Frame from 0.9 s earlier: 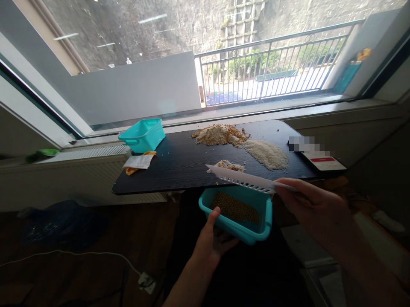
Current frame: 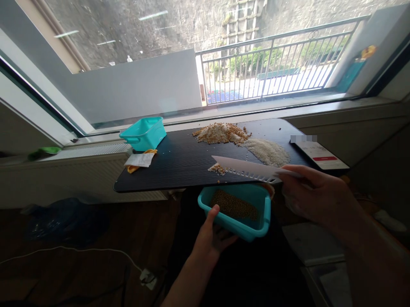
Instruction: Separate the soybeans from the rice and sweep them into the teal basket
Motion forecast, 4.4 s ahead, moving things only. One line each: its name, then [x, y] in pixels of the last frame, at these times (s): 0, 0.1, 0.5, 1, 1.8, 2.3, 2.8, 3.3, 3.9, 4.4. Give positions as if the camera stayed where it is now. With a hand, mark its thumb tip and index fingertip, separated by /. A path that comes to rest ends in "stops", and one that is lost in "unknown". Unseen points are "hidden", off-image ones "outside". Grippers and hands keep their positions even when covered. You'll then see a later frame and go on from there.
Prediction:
teal basket with soybeans: [234, 211] [235, 211] [234, 210] [233, 211] [228, 210] [233, 212] [239, 213] [240, 211] [241, 209] [265, 208]
white slotted plastic scraper: [248, 175] [248, 175] [240, 178] [247, 169] [238, 172] [258, 160] [248, 167] [242, 165] [245, 167] [259, 161]
small pile of soybeans and rice: [227, 164] [227, 164] [227, 164] [220, 169] [223, 164] [223, 164] [222, 169] [224, 170] [225, 172] [228, 167]
left hand: [216, 204]/[222, 207] [216, 204]/[223, 207] [215, 204]/[222, 207] [215, 203]/[222, 208] [210, 204]/[217, 207] [214, 206]/[222, 210] [218, 205]/[227, 209] [220, 203]/[228, 207] [221, 199]/[229, 206] [241, 195]/[248, 203]

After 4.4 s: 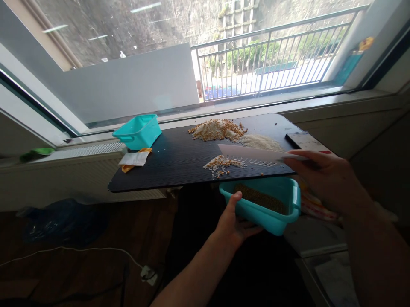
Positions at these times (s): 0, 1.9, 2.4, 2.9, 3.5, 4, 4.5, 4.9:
teal basket with soybeans: [261, 204] [230, 205] [230, 205] [229, 206] [231, 206] stops
white slotted plastic scraper: [254, 157] hidden [241, 171] [232, 172] [256, 155] [248, 156] [253, 160] [241, 160]
left hand: [237, 191]/[244, 199] [210, 197]/[219, 203] [209, 197]/[219, 203] [210, 199]/[219, 204] [212, 198]/[221, 204] stops

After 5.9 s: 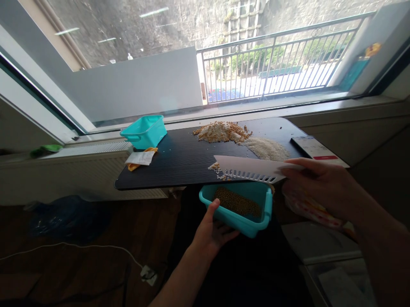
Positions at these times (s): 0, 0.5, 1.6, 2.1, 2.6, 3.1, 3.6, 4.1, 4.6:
white slotted plastic scraper: [251, 169] [248, 172] [258, 159] [245, 157] [247, 158] [247, 159] [241, 172] [249, 166] [247, 158]
small pile of soybeans and rice: [217, 168] [224, 161] [220, 166] [220, 166] [221, 167] [220, 168] [225, 160] [218, 169] [221, 166]
right hand: [282, 170]/[277, 168] [280, 173]/[276, 172] [282, 163]/[278, 161] [269, 156]/[267, 158] [271, 159]/[269, 158] [275, 160]/[272, 159] [269, 170]/[264, 169] [279, 164]/[275, 162] [275, 160]/[272, 158]

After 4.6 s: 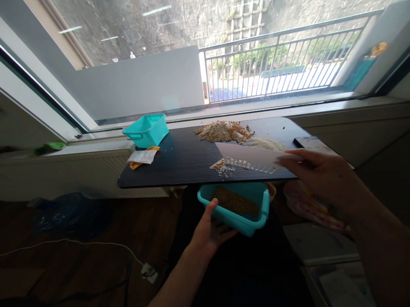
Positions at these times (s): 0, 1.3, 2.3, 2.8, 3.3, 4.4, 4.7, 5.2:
teal basket with soybeans: [234, 206] [233, 207] [228, 205] [224, 206] [225, 206] [232, 207] stops
white slotted plastic scraper: [249, 158] [251, 156] [232, 164] [232, 172] [229, 169] [244, 167] [237, 159] [233, 163]
small pile of soybeans and rice: [223, 165] [220, 165] [217, 173] [226, 160] [226, 160] [217, 172] stops
left hand: [214, 199]/[223, 205] [214, 199]/[222, 204] [210, 197]/[219, 203] [206, 198]/[215, 204] [206, 199]/[215, 204] [213, 199]/[221, 204] stops
right hand: [279, 160]/[275, 158] [274, 157]/[272, 155] [259, 160]/[256, 160] [261, 167]/[257, 166] [258, 165]/[254, 163] [274, 165]/[271, 164] [262, 157]/[259, 156] [262, 159]/[258, 158]

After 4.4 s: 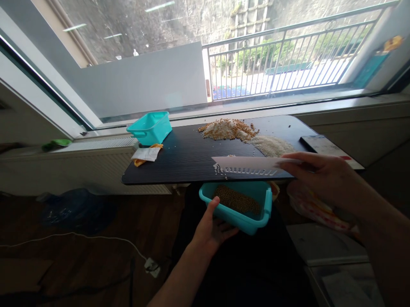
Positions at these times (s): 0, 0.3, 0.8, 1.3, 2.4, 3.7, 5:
teal basket with soybeans: [236, 206] [236, 206] [235, 205] [234, 204] [252, 210] [258, 211] [256, 210]
white slotted plastic scraper: [249, 165] [242, 158] [238, 161] [236, 162] [270, 152] [270, 159] [271, 170]
small pile of soybeans and rice: [221, 170] [223, 165] [223, 169] [222, 170] [232, 163] [230, 163] [224, 166]
left hand: [216, 197]/[225, 202] [216, 196]/[225, 202] [216, 196]/[225, 202] [215, 196]/[224, 201] [230, 198]/[238, 205] stops
right hand: [281, 164]/[277, 163] [268, 155]/[264, 154] [268, 157]/[264, 157] [266, 159]/[262, 158] [298, 151]/[296, 151] [308, 159]/[304, 157] [307, 167]/[303, 167]

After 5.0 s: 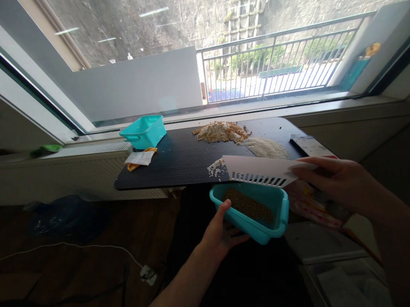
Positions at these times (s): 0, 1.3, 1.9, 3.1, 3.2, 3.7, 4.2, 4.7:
teal basket with soybeans: [249, 211] [244, 210] [244, 209] [244, 209] [244, 209] [244, 209] [243, 209] [239, 208]
white slotted plastic scraper: [261, 171] [257, 159] [260, 163] [258, 163] [254, 163] [250, 159] [249, 164] [246, 167]
left hand: [227, 199]/[235, 205] [223, 198]/[231, 205] [222, 199]/[231, 205] [222, 199]/[230, 205] [222, 199]/[231, 206] [222, 198]/[230, 205] [221, 198]/[230, 205] [218, 197]/[226, 204]
right hand: [294, 168]/[291, 167] [282, 155]/[281, 155] [288, 162]/[287, 161] [288, 165]/[287, 163] [282, 162]/[281, 161] [277, 156]/[275, 155] [275, 160]/[272, 160] [275, 164]/[272, 163]

